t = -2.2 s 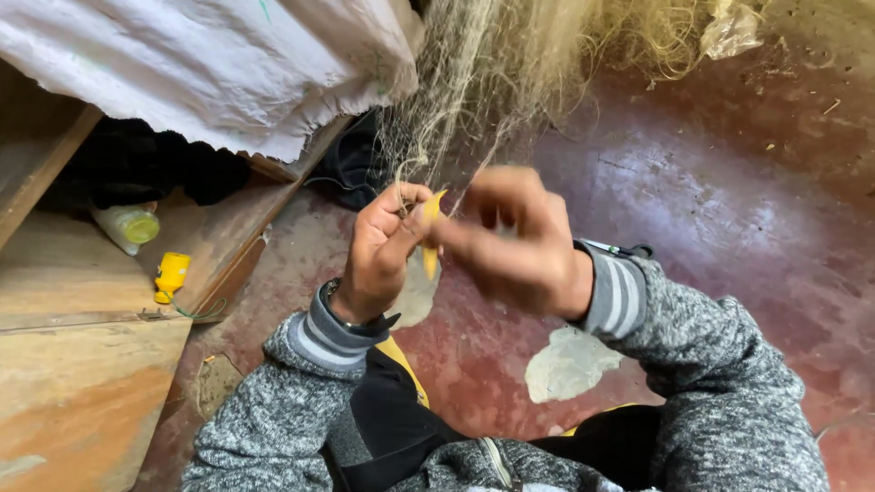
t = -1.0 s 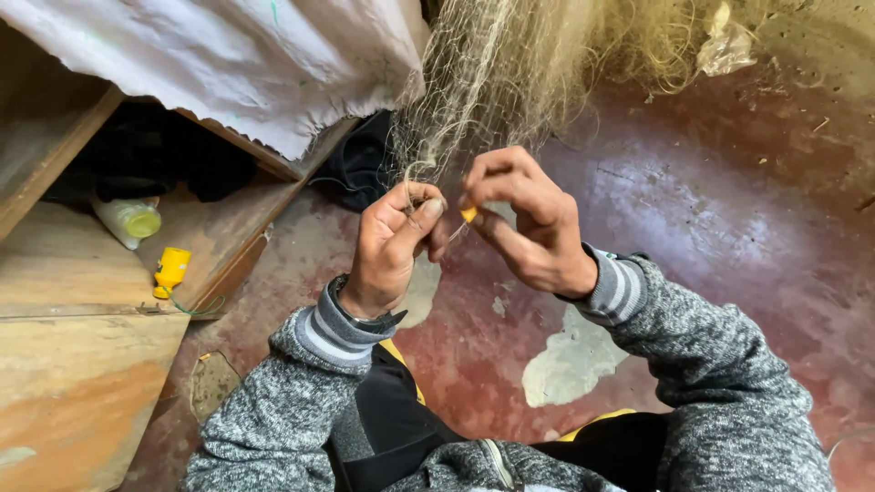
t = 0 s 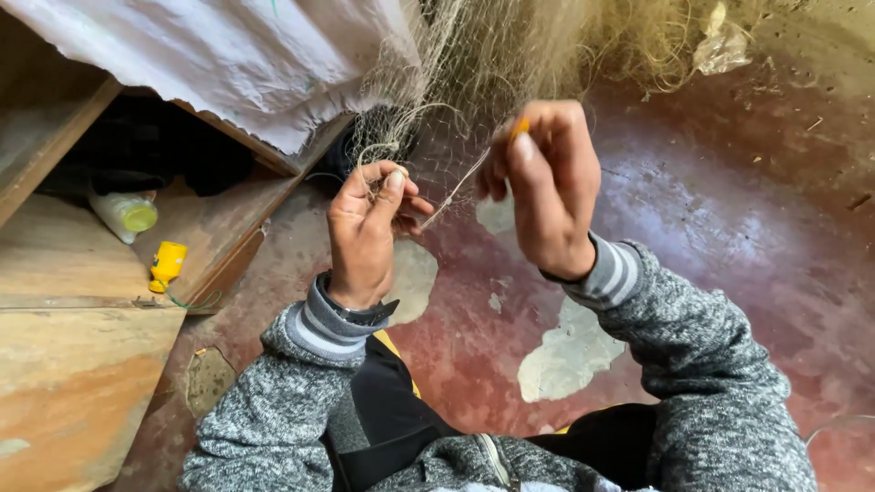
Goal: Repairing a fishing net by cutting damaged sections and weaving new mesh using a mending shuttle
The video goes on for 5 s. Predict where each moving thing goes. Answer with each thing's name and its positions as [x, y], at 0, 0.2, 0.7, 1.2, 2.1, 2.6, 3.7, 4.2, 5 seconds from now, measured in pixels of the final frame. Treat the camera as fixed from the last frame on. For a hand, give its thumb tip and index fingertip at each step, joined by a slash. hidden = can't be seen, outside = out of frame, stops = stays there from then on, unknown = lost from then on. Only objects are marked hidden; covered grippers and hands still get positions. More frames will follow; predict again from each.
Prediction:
yellow mending shuttle: [520, 131] [489, 177] [471, 233] [508, 206] [543, 196] [564, 174] [591, 109] [542, 117] [464, 187]
left hand: [397, 177]/[401, 174] [392, 173]/[399, 172] [394, 177]/[402, 176] [381, 175]/[388, 172] [407, 187]/[412, 180] [413, 187]/[417, 183] [417, 196]/[423, 206] [400, 196]/[409, 208] [413, 183]/[426, 201]
right hand: [524, 141]/[513, 142] [461, 185]/[470, 162] [464, 241]/[439, 236] [495, 214]/[476, 205] [519, 195]/[503, 193] [535, 167]/[523, 166] [566, 103]/[556, 109] [526, 118]/[507, 116] [480, 189]/[466, 187]

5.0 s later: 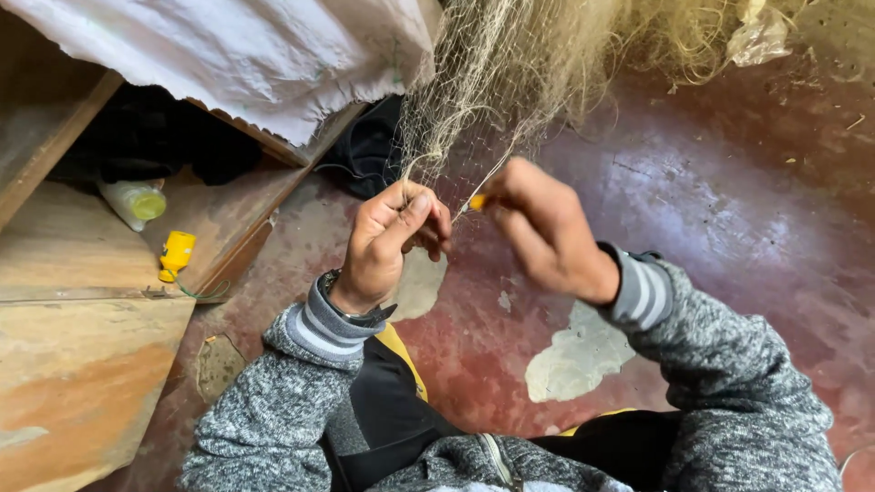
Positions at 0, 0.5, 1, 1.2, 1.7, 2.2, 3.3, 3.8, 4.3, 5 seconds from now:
yellow mending shuttle: [479, 202] [461, 182] [441, 212] [513, 215] [497, 180] [504, 197] [528, 124] [458, 134] [476, 158] hidden
pale nylon fishing net: [500, 75] [501, 71] [497, 69] [493, 67] [494, 67] [488, 66] [509, 51] [512, 54] [505, 54] [519, 56]
left hand: [423, 195]/[438, 214] [418, 188]/[434, 207] [430, 191]/[443, 208] [422, 200]/[432, 203] [408, 199]/[415, 201] [411, 201]/[404, 196] [400, 192]/[412, 196] [406, 204]/[411, 211] [403, 200]/[407, 207] [438, 213]/[434, 224]
right hand: [496, 205]/[480, 202] [472, 177]/[457, 182] [453, 203]/[450, 199] [556, 228]/[498, 203] [490, 196]/[465, 170] [482, 207]/[468, 204] [538, 117]/[497, 122] [477, 128]/[473, 124] [466, 169]/[457, 158] [394, 365]/[382, 351]

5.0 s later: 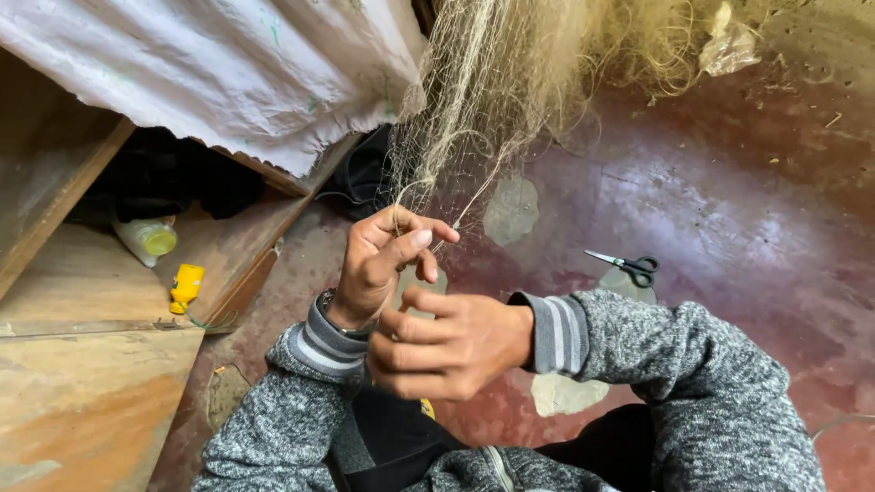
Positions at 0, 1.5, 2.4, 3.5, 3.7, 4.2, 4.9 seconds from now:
yellow mending shuttle: hidden [462, 198] [465, 181] [486, 229] [470, 257] [512, 212] [502, 167]
left hand: [424, 234]/[423, 244] [426, 212]/[433, 214] [428, 209]/[436, 213] [402, 210]/[413, 223] [405, 212]/[418, 227] [397, 213]/[409, 230] [416, 234]/[415, 256]
right hand: [386, 377]/[375, 365] [468, 205]/[458, 192] [478, 174]/[471, 141] [477, 235]/[458, 226] [479, 252]/[451, 248] [506, 219]/[482, 216] [473, 166]/[464, 157]

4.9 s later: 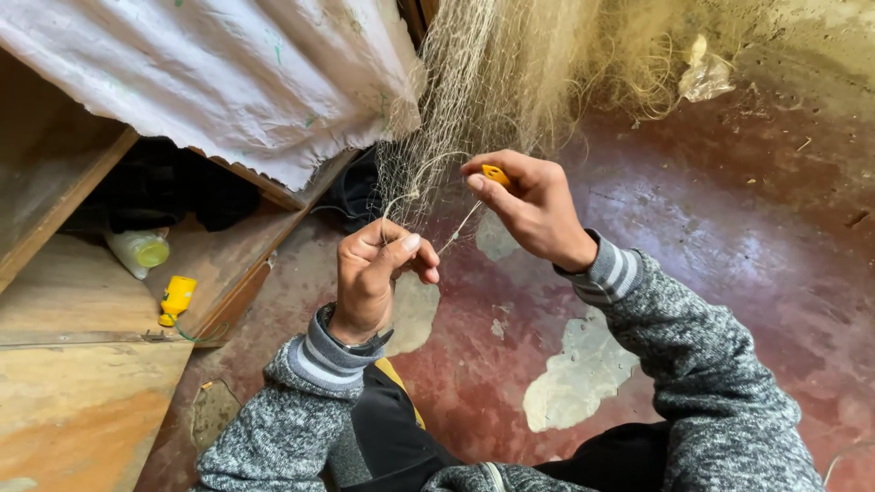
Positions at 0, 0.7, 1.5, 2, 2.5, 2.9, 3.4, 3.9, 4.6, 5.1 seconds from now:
yellow mending shuttle: [496, 175] [469, 173] [491, 190] [476, 163] [475, 180] [467, 192] [464, 196] [450, 217] [454, 230] [448, 256]
left hand: [414, 237]/[413, 259] [408, 241]/[404, 261] [401, 233]/[394, 256] [401, 226]/[391, 256] [378, 220]/[376, 248] [367, 217]/[362, 236] [377, 175]/[381, 172] [374, 172]/[378, 166] [355, 169]/[366, 175] [360, 174]/[363, 163]
right hand: [469, 174]/[461, 165] [442, 183]/[439, 188] [465, 198]/[461, 198] [459, 163]/[448, 158] [451, 181]/[442, 184] [443, 199]/[436, 201] [441, 199]/[432, 203] [431, 227]/[418, 224] [432, 233]/[418, 234] [445, 265]/[437, 261]

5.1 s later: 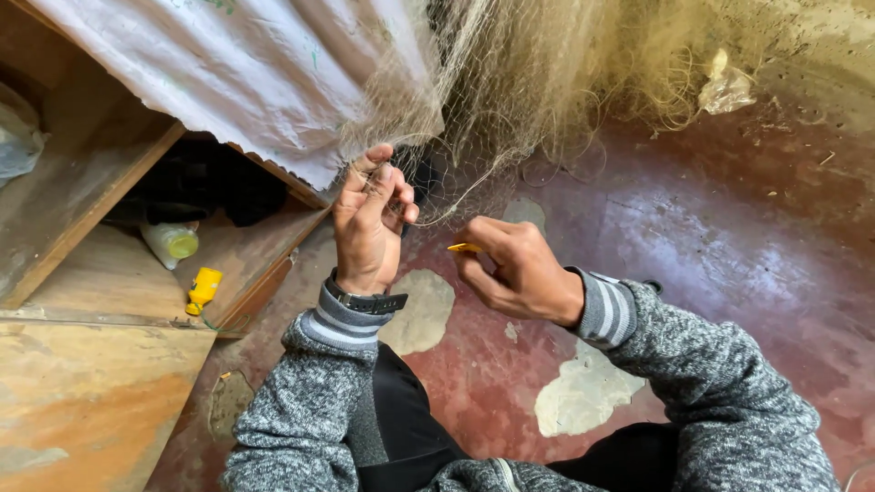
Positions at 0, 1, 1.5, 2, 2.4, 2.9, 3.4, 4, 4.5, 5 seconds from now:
yellow mending shuttle: [466, 247] [459, 255] [462, 266] [420, 180] [427, 161] [435, 158] [435, 161] [432, 142] [503, 82] hidden
pale nylon fishing net: [496, 92] [496, 93] [492, 91] [477, 87] [473, 79] [486, 58] [484, 50] [491, 37] [476, 64] [481, 69]
left hand: [386, 168]/[390, 158] [374, 170]/[379, 169] [394, 187]/[389, 178] [399, 181]/[399, 180] [376, 174]/[382, 175] [391, 167]/[400, 168] [398, 156]/[407, 163] [382, 140]/[394, 145] [379, 145]/[379, 152] [380, 143]/[387, 155]
right hand: [464, 255]/[456, 252] [457, 260]/[457, 263] [454, 271]/[451, 269] [459, 178]/[443, 196] [456, 157]/[418, 145] [433, 162]/[422, 153] [428, 158]/[423, 148] [435, 140]/[427, 127] [511, 79]/[496, 68] [472, 186]/[471, 197]

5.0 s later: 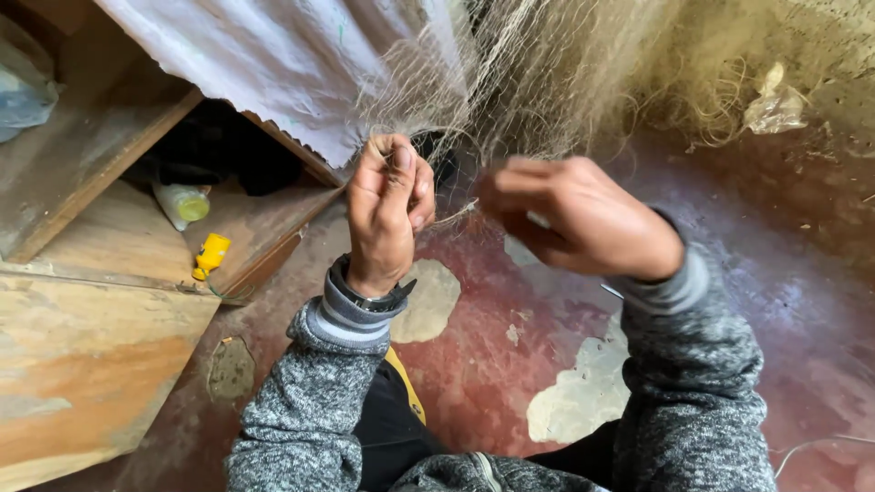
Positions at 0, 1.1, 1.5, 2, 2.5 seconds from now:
yellow mending shuttle: hidden [462, 169] [463, 174] [480, 182] [535, 147]
left hand: [406, 152]/[412, 164] [419, 148]/[431, 159] [422, 151]/[439, 167] [422, 146]/[423, 168] [396, 141]/[412, 166]
right hand: [499, 210]/[497, 221] [468, 166]/[458, 171] [456, 174]/[457, 153] [497, 172]/[474, 173] [502, 161]/[528, 159]

